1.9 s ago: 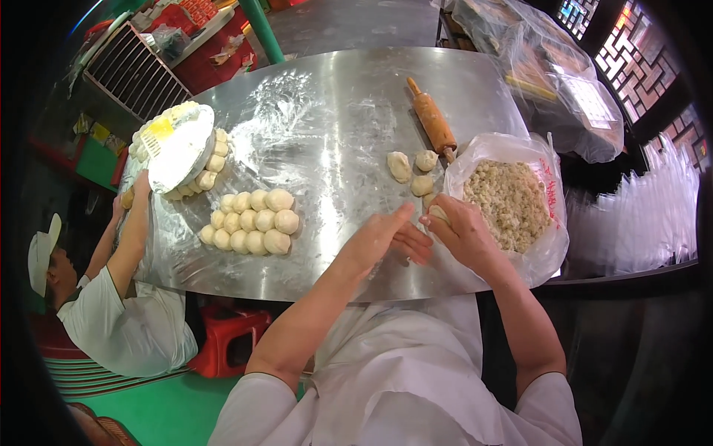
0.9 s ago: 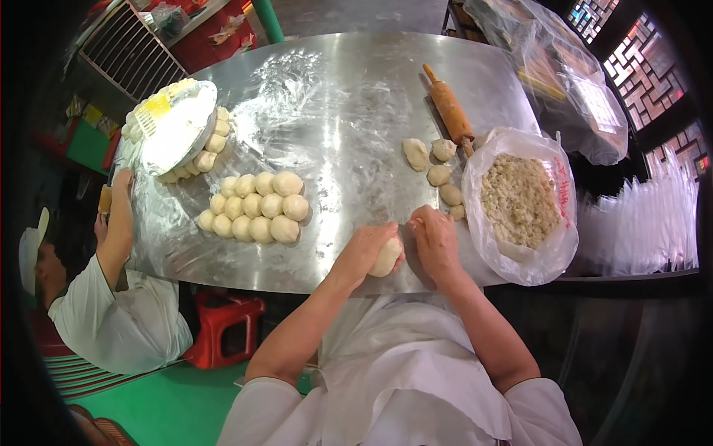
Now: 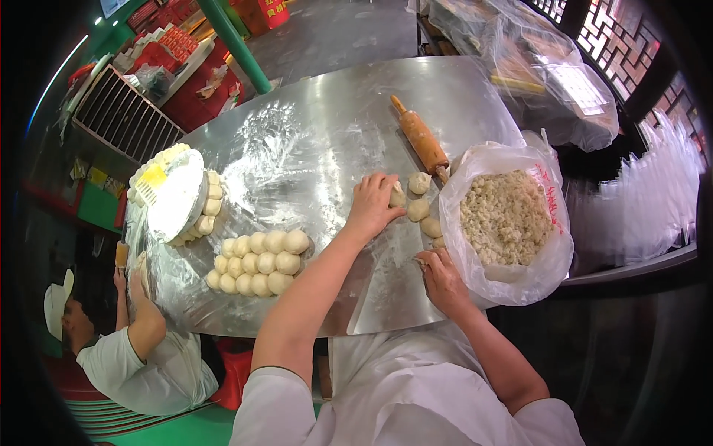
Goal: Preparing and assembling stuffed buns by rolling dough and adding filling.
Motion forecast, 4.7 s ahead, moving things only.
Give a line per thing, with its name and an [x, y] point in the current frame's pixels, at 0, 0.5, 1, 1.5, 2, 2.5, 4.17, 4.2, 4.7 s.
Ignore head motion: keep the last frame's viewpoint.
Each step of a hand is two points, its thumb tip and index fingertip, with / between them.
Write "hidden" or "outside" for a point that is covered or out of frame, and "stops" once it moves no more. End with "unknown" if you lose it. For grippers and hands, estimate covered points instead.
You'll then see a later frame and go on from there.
pale bun dough piece: [394, 194] [363, 272] [363, 274] [354, 270] [356, 267] [333, 270] [493, 214] [493, 216] [510, 221]
left hand: [397, 201]/[392, 172] [357, 273]/[366, 246] [394, 265]/[393, 232] [365, 269]/[357, 266] [370, 256]/[372, 244] [337, 255]/[343, 238] [492, 211]/[488, 199] [488, 209]/[486, 197] [486, 188]/[497, 189]
right hand: [429, 268]/[421, 255] [428, 265]/[422, 255] [431, 266]/[424, 254] [454, 255]/[458, 245] [395, 271]/[394, 258] [374, 294]/[374, 267] [503, 225]/[501, 211] [506, 224]/[503, 210] [492, 243]/[502, 196]

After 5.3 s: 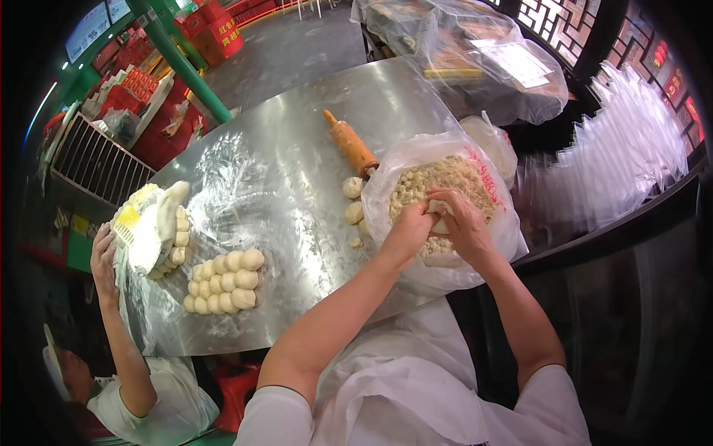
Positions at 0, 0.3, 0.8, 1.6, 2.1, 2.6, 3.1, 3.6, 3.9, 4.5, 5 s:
pale bun dough piece: [438, 216] [435, 222] [440, 214] [317, 282] [214, 261] [206, 254] stops
pale bun dough piece: [353, 187] [353, 187] [353, 187] [353, 187] [353, 187] [353, 187] [358, 187] [309, 281] [312, 270] [306, 265] [268, 270]
left hand: [440, 206]/[448, 207] [437, 193]/[454, 208] [421, 201]/[436, 234] [314, 230]/[357, 251] [226, 242]/[238, 232] [208, 233]/[208, 236] [366, 193]/[361, 173] [320, 290]/[314, 260] [347, 251]/[334, 223] [311, 263]/[310, 260] [277, 263]/[278, 250]
right hand: [439, 209]/[435, 197] [436, 218]/[436, 205] [429, 218]/[436, 210] [334, 262]/[339, 260] [371, 254]/[372, 238] [379, 254]/[375, 247] [374, 260]/[366, 251] [367, 264]/[359, 255] [369, 262]/[363, 245] [336, 269]/[330, 258] [316, 310]/[302, 281]

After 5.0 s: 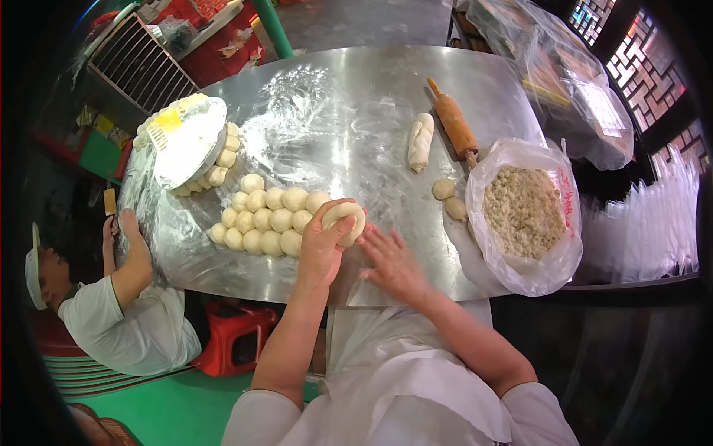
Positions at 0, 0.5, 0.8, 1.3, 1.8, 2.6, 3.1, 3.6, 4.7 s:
pale bun dough piece: [343, 222] [402, 218] [459, 226] [498, 198] [502, 196] [532, 212] [513, 221] [525, 220] [379, 246]
left hand: [351, 216]/[351, 202] [381, 222]/[388, 196] [437, 200]/[461, 213] [495, 188]/[491, 184] [506, 200]/[498, 188] [517, 202]/[526, 204] [505, 201]/[515, 203] [505, 193]/[520, 225] [384, 211]/[407, 232]
right hand: [363, 276]/[358, 242] [530, 189]/[539, 178] [491, 185]/[500, 175] [505, 217]/[516, 198] [512, 211]/[519, 198] [516, 211]/[518, 189] [504, 222]/[505, 204] [505, 217]/[509, 211] [421, 216]/[423, 212]

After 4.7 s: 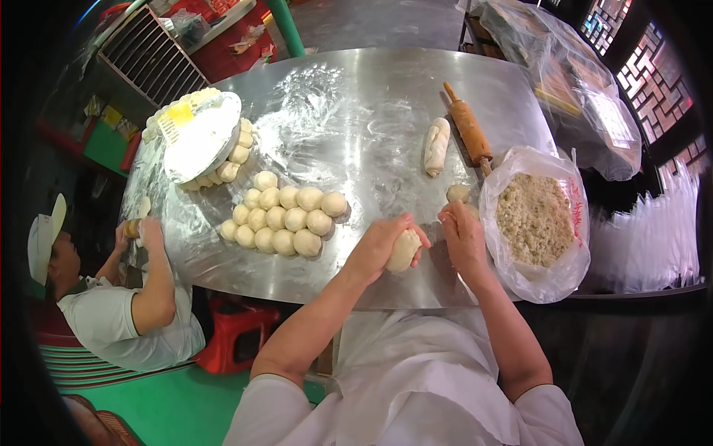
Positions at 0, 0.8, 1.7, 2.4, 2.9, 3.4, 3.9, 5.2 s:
pale bun dough piece: [402, 250] [286, 177] stops
rolled pale dough: [436, 147] [436, 147] [408, 242] [403, 241] [389, 238] [403, 247] [379, 253] [399, 249]
pale dough chunk: hidden hidden hidden hidden hidden [421, 214] [454, 192] [454, 192]
left hand: [407, 214]/[428, 237] [414, 156]/[398, 127] [405, 260]/[409, 231] [387, 211]/[414, 225] [383, 190]/[400, 190] [388, 206]/[417, 220] [384, 255]/[382, 232] [406, 246]/[407, 235]
right hand: [442, 221]/[444, 218] [463, 251]/[465, 236] [418, 249]/[411, 231] [393, 232]/[391, 221] [427, 200]/[441, 168] [404, 230]/[423, 208] [456, 248]/[452, 233] [528, 227]/[543, 210]

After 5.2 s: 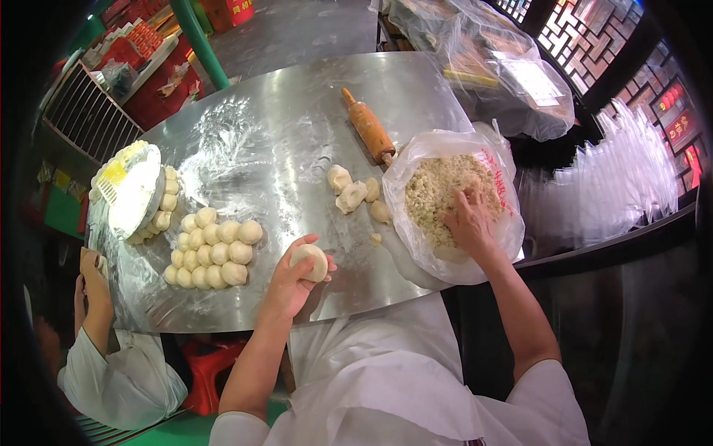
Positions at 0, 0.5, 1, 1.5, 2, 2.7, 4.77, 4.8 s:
rolled pale dough: [309, 263] [414, 207] [434, 202] [442, 207] [454, 208] [436, 219] [219, 215] [219, 215]
left hand: [314, 258]/[317, 247] [418, 198]/[418, 192] [447, 205]/[434, 196] [443, 192]/[444, 185] [446, 194]/[459, 195] [424, 191]/[450, 202] [319, 191]/[316, 167] [334, 190]/[333, 165]
right hand: [448, 208]/[461, 188] [439, 211]/[449, 197] [442, 217]/[443, 201] [436, 235]/[449, 185] [446, 201]/[440, 189] [423, 216]/[428, 203] [373, 243]/[372, 234] [373, 243]/[372, 234]

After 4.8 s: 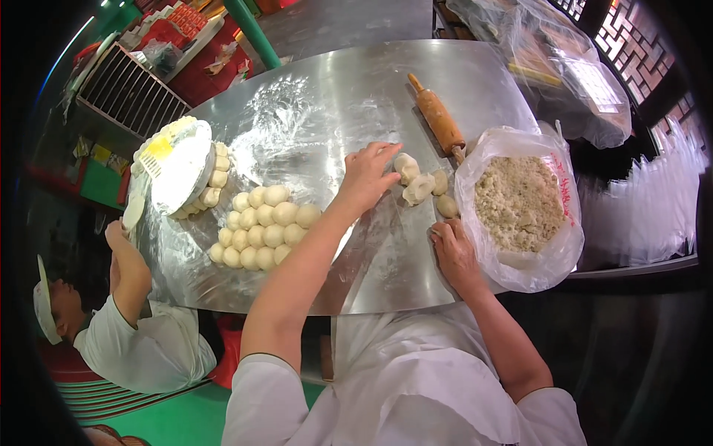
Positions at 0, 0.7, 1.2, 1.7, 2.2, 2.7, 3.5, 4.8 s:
pale dough chunk: [407, 168] [358, 264] [355, 266] [369, 252] [340, 255] [493, 226] [501, 202] [515, 221]
left hand: [401, 179]/[401, 153] [362, 276]/[369, 248] [383, 264]/[386, 233] [371, 254]/[362, 228] [342, 255]/[343, 236] [502, 218]/[502, 212] [516, 207]/[505, 198] [516, 215]/[523, 212]
right hand: [435, 238]/[436, 228] [437, 238]/[436, 229] [437, 237]/[436, 230] [409, 245]/[400, 225] [525, 199]/[537, 186] [486, 210]/[494, 202] [508, 219]/[509, 199] [513, 217]/[512, 195]

